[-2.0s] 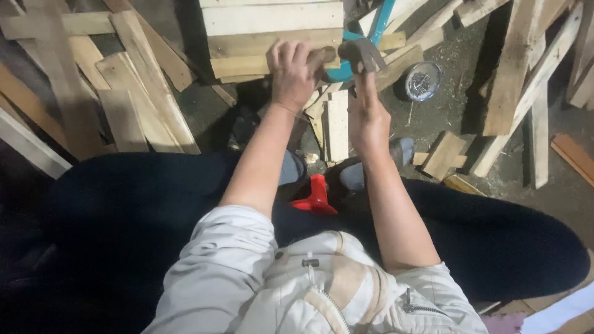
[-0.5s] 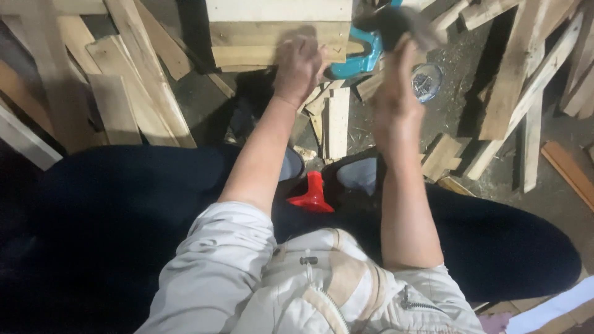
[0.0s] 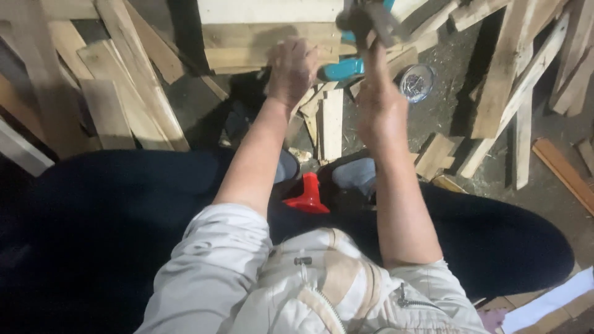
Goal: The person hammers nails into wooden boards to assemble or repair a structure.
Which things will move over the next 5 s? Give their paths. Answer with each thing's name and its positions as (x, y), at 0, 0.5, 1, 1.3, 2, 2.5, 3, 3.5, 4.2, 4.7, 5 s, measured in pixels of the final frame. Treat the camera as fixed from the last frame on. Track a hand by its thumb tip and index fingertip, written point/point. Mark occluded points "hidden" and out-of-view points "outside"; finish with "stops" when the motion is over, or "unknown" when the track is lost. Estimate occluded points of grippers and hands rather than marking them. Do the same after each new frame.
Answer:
claw hammer: (376, 54) (365, 31) (367, 18) (365, 48) (361, 33) (361, 47) (362, 110) (366, 105) (374, 103) (372, 104) (371, 99)
left hand: (326, 62)/(309, 59) (324, 64)/(309, 55) (313, 53)/(308, 56) (317, 54)/(309, 52) (326, 59)/(309, 40) (318, 62)/(306, 58) (324, 58)/(314, 58) (334, 47)/(333, 47) (322, 31)/(325, 39) (335, 40)/(331, 46) (336, 46)/(331, 46)
right hand: (373, 88)/(381, 41) (375, 59)/(364, 5) (376, 47)/outside (376, 69)/(362, 18) (371, 51)/(353, 5) (371, 66)/(349, 27) (365, 90)/(380, 67) (368, 88)/(387, 65) (371, 96)/(400, 66) (366, 101)/(397, 66) (364, 100)/(395, 61)

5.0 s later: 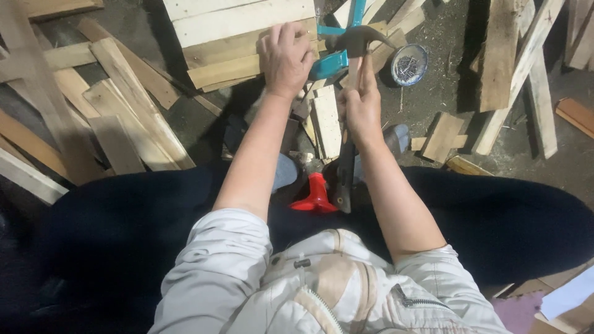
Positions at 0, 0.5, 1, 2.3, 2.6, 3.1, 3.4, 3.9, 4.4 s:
claw hammer: (353, 93) (342, 75) (345, 72) (332, 65) (334, 67) (340, 49) (342, 49) (350, 44) (349, 38)
left hand: (311, 46)/(306, 48) (319, 41)/(304, 49) (306, 41)/(310, 51) (281, 26)/outside (295, 36)/outside (289, 39)/outside (292, 34)/outside (295, 33)/outside (293, 34)/outside
right hand: (346, 95)/(370, 50) (344, 100)/(344, 63) (346, 95)/(346, 58) (343, 91)/(327, 50) (343, 91)/(327, 47) (354, 86)/(336, 32) (350, 83)/(340, 41) (358, 85)/(345, 35) (358, 71)/(335, 16)

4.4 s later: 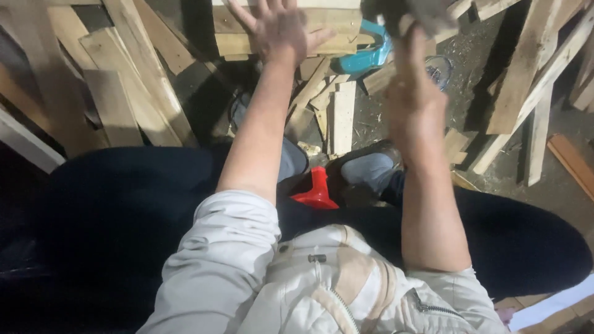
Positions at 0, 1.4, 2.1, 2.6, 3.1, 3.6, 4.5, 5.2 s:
claw hammer: (414, 48) (388, 60) (396, 48) (382, 56) (372, 64) (383, 104) (388, 101) (404, 80)
left hand: (335, 24)/outside (328, 21)/outside (330, 25)/outside (332, 27)/outside (336, 26)/outside (334, 24)/(335, 9) (355, 56)/(353, 44) (347, 49)/(351, 29)
right hand: (409, 82)/(413, 24) (390, 91)/(398, 37) (390, 75)/(404, 21) (385, 83)/(385, 38) (391, 85)/(367, 43) (376, 114)/(401, 68) (376, 111)/(401, 68) (390, 105)/(419, 66)

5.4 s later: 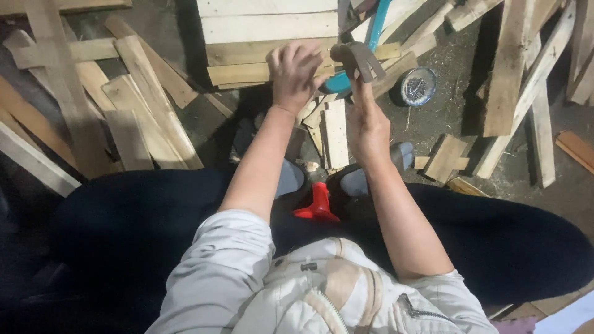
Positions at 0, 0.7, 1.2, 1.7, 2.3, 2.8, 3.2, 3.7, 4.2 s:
claw hammer: (363, 91) (351, 69) (340, 62) (365, 110) (367, 97) (358, 80) (355, 68) (354, 68) (352, 75)
left hand: (332, 74)/(321, 57) (333, 76)/(312, 47) (333, 76)/(311, 46) (331, 69)/(323, 63) (335, 67)/(323, 57) (329, 70)/(326, 46) (331, 78)/(315, 45) (307, 62)/(314, 43) (303, 66)/(316, 40)
right hand: (362, 114)/(363, 74) (358, 97)/(349, 53) (353, 82)/(334, 40) (360, 112)/(374, 74) (361, 106)/(382, 71) (364, 100)/(360, 63) (365, 97)/(354, 52) (360, 92)/(354, 56) (362, 100)/(351, 62)

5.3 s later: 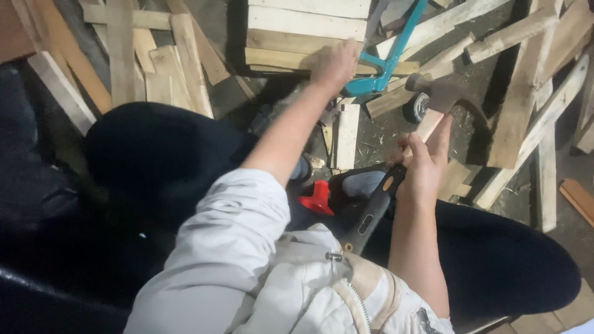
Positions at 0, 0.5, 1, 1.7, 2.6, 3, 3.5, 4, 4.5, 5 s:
claw hammer: (413, 148) (409, 136) (354, 90) (296, 55) (264, 53) (268, 39) (295, 75) (285, 73) (295, 66) (318, 76)
left hand: (351, 48)/(351, 63) (225, 8)/(224, 11) (241, 46)/(237, 46) (245, 43)/(240, 45) (245, 49)/(242, 49) (240, 53)/(231, 37) (243, 57)/(233, 40) (241, 58)/(235, 41) (262, 56)/(220, 31) (302, 86)/(302, 62)
right hand: (412, 136)/(450, 117) (397, 125)/(449, 102) (347, 89)/(373, 57) (293, 68)/(298, 21) (273, 69)/(252, 36) (277, 54)/(263, 24) (293, 94)/(290, 72) (285, 86)/(281, 80) (305, 80)/(287, 52) (317, 90)/(313, 55)

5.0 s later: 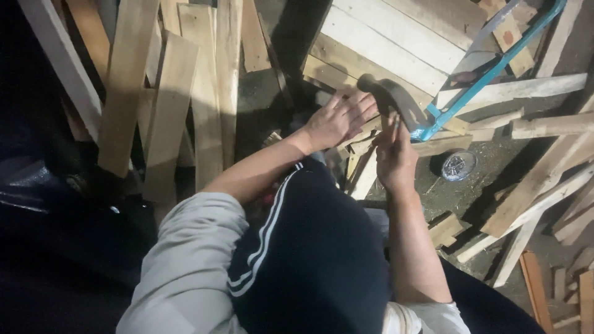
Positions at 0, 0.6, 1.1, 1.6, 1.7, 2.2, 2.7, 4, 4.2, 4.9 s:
claw hammer: (392, 130) (361, 116) (406, 129) (403, 132) (385, 127) (429, 164) (425, 149) (376, 135) (368, 140) (359, 147)
left hand: (365, 126)/(378, 105) (357, 122)/(357, 117) (362, 112)/(378, 104) (319, 138)/(321, 128) (305, 138)/(303, 132) (118, 16)/(116, 9) (313, 13)/(308, 25) (310, 89)/(309, 98) (306, 101)/(309, 106) (318, 93)/(316, 92)
right hand: (382, 139)/(399, 108) (356, 127)/(352, 104) (396, 135)/(417, 112) (391, 133)/(393, 131) (373, 131)/(384, 115) (420, 145)/(420, 153) (429, 133)/(430, 121) (370, 144)/(379, 121) (362, 148)/(370, 127) (357, 154)/(376, 134)

